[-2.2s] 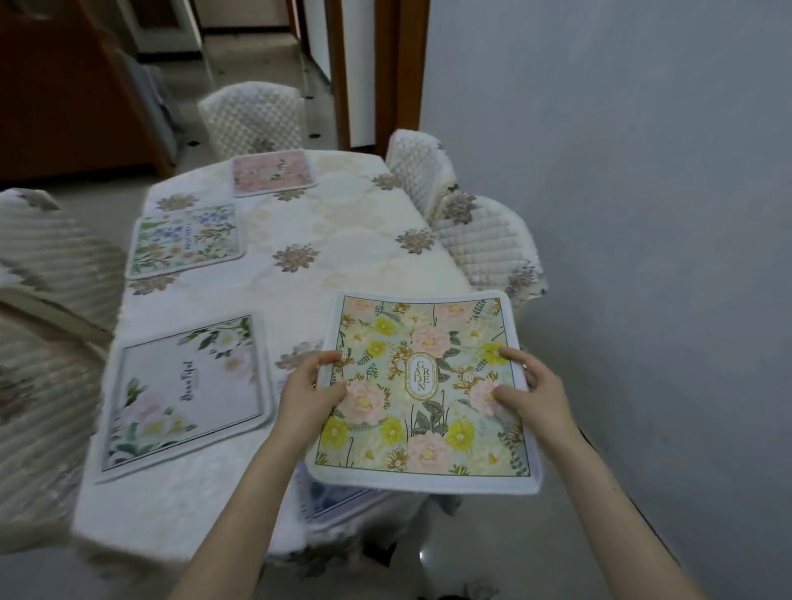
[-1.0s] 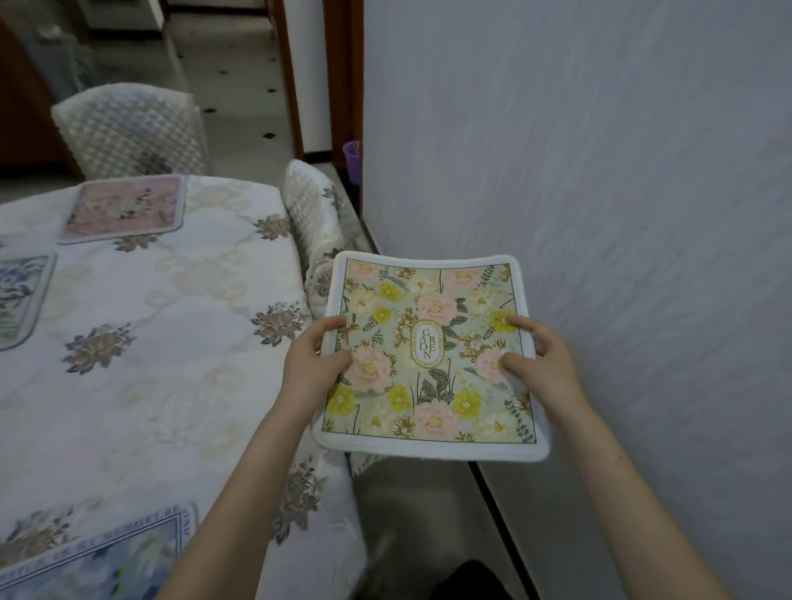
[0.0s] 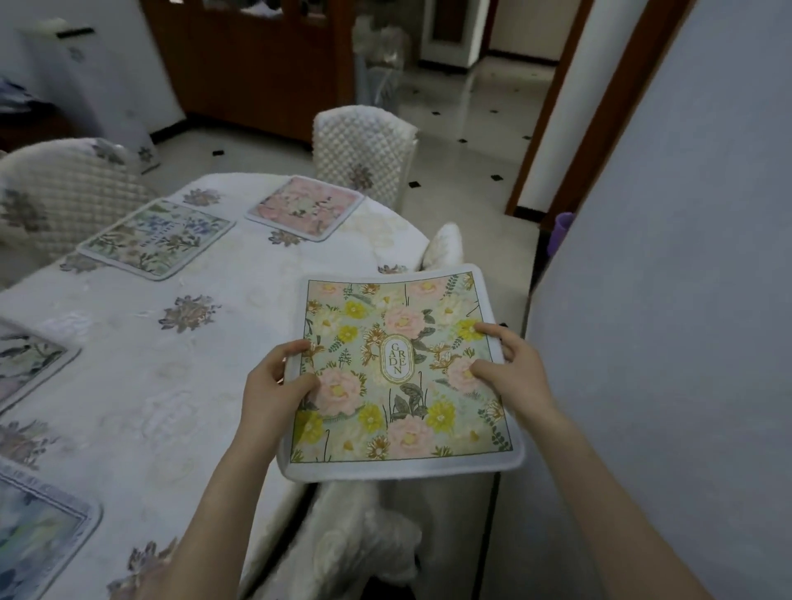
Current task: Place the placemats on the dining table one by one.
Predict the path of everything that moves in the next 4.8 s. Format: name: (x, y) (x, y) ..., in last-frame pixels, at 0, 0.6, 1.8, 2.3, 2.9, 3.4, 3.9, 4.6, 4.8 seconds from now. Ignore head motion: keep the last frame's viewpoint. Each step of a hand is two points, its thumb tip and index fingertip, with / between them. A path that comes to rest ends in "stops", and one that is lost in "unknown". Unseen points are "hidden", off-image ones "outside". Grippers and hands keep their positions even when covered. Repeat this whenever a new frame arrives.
green placemat with yellow and pink flowers: (397, 365) (371, 279) (353, 234) (343, 270) (339, 281) stops
left hand: (315, 378)/(313, 344) (311, 308)/(301, 283) (328, 266)/(317, 255) (332, 312)/(325, 297) (329, 321)/(306, 317) (304, 272)/(284, 270) (303, 289)/(278, 287) (351, 293)/(327, 288) (352, 293)/(327, 289)
right hand: (473, 368)/(474, 327) (426, 269)/(416, 242) (380, 216)/(364, 200) (365, 249)/(347, 240) (366, 258)/(346, 249) (303, 268)/(287, 267) (325, 258)/(313, 245) (345, 289)/(330, 282) (350, 288)/(333, 280)

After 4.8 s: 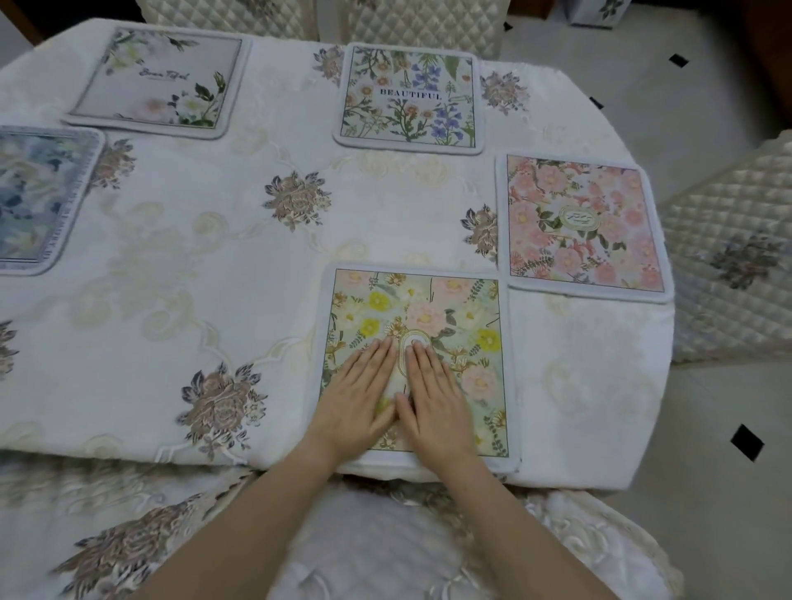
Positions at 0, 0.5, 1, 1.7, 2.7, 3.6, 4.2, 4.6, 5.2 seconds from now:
left hand: (396, 392)/(390, 348) (340, 395)/(339, 352) (282, 427)/(278, 390) outside outside outside outside outside outside
right hand: (399, 388)/(413, 348) (462, 404)/(472, 357) (432, 384)/(421, 344) outside/(60, 551) outside outside outside outside outside

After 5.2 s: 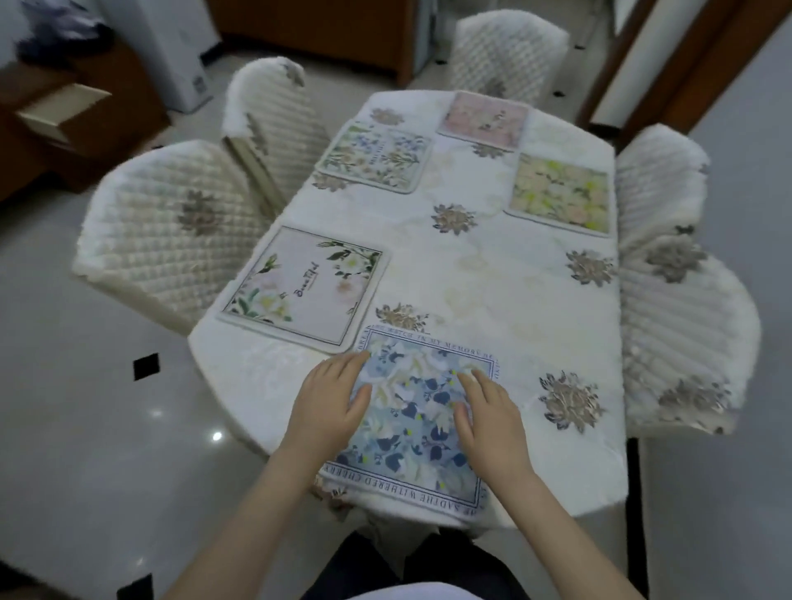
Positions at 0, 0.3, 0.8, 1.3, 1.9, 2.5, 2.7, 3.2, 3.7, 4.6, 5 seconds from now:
blue floral placemat with lettered border: (413, 413) (413, 413) (415, 413) (476, 412) (567, 396) (568, 325) (573, 317) (574, 322) (561, 322) (570, 321) (556, 328)
left hand: (368, 382)/(368, 354) (351, 395)/(337, 365) (352, 412)/(362, 386) (417, 424)/(422, 389) (523, 426)/(512, 391) (536, 362)/(525, 337) (561, 362)/(542, 342) (585, 371)/(564, 363) (578, 374)/(549, 367) (564, 319)/(523, 316) (531, 324)/(499, 320)
right hand: (458, 400)/(460, 374) (470, 430)/(476, 413) (474, 446)/(477, 413) (552, 445)/(549, 402) (658, 406)/(643, 364) (631, 304)/(607, 276) (620, 290)/(596, 267) (603, 282)/(572, 274) (583, 282)/(555, 274) (549, 294)/(521, 285) (529, 318)/(497, 312)

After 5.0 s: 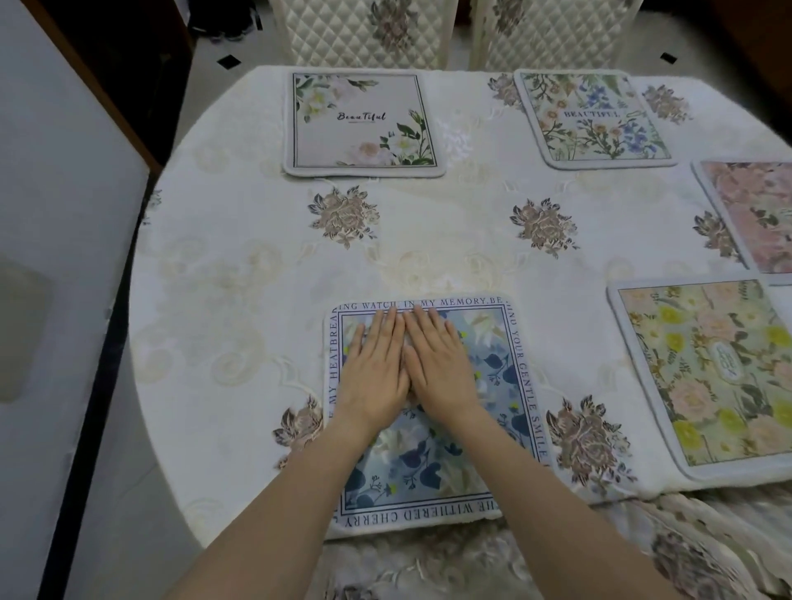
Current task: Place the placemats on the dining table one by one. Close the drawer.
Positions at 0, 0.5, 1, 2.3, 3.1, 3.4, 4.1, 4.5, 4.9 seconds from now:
blue floral placemat with lettered border: (431, 405) (427, 402) (428, 405) (425, 400) (429, 389) (429, 389) (429, 389) (429, 389) hidden
left hand: (406, 354)/(397, 315) (366, 357)/(349, 315) (412, 416)/(398, 358) (365, 457)/(353, 401) (305, 453)/(302, 396) outside/(121, 494) outside outside outside
right hand: (408, 343)/(410, 311) (466, 339)/(477, 304) (454, 373)/(463, 330) (487, 426)/(493, 381) (480, 432)/(481, 361) (303, 569)/(317, 458) outside outside outside

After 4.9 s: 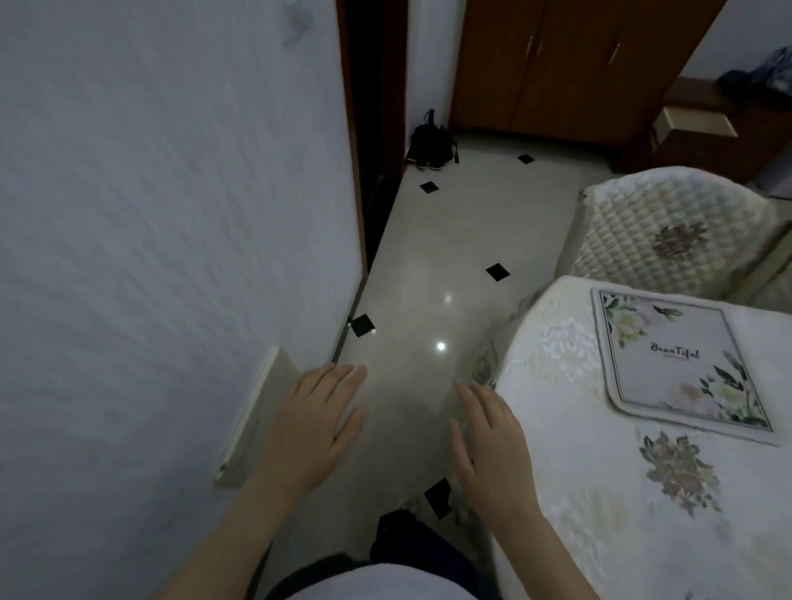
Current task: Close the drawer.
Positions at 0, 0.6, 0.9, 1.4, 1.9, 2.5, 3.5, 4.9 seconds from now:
left hand: (361, 400)/(361, 372) (397, 229)/(397, 224) (409, 149)/(411, 149) (475, 111)/(473, 118) (550, 62)/(546, 71) (628, 25)/(624, 39) (768, 19)/(756, 32) outside
right hand: (457, 420)/(458, 388) (461, 248)/(468, 239) (462, 171)/(472, 167) (516, 125)/(524, 128) (588, 84)/(593, 91) (662, 44)/(669, 54) outside outside

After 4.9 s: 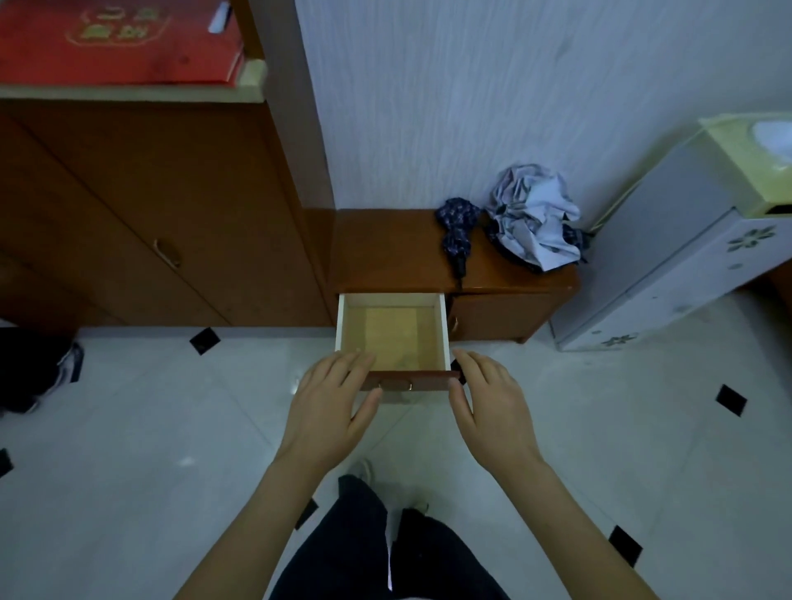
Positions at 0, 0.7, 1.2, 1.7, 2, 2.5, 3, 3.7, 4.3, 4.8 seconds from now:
wooden drawer with pale interior: (392, 338) (392, 338) (392, 338) (394, 342) (394, 340) (394, 327) (392, 314) (394, 314) (394, 310) (393, 304)
left hand: (376, 387)/(371, 360) (387, 311)/(384, 286) (397, 308)/(392, 281) (391, 308)/(391, 284) (391, 307)/(391, 284) (391, 306)/(392, 283) (393, 305)/(393, 284) (394, 324)/(389, 284) (383, 324)/(389, 284) (379, 303)/(385, 280)
right hand: (454, 377)/(454, 352) (405, 341)/(408, 327) (389, 383)/(390, 365) (388, 378)/(391, 364) (387, 376)/(391, 363) (386, 356)/(390, 343) (387, 335)/(393, 323) (397, 333)/(409, 290) (400, 319)/(413, 279) (405, 300)/(413, 276)

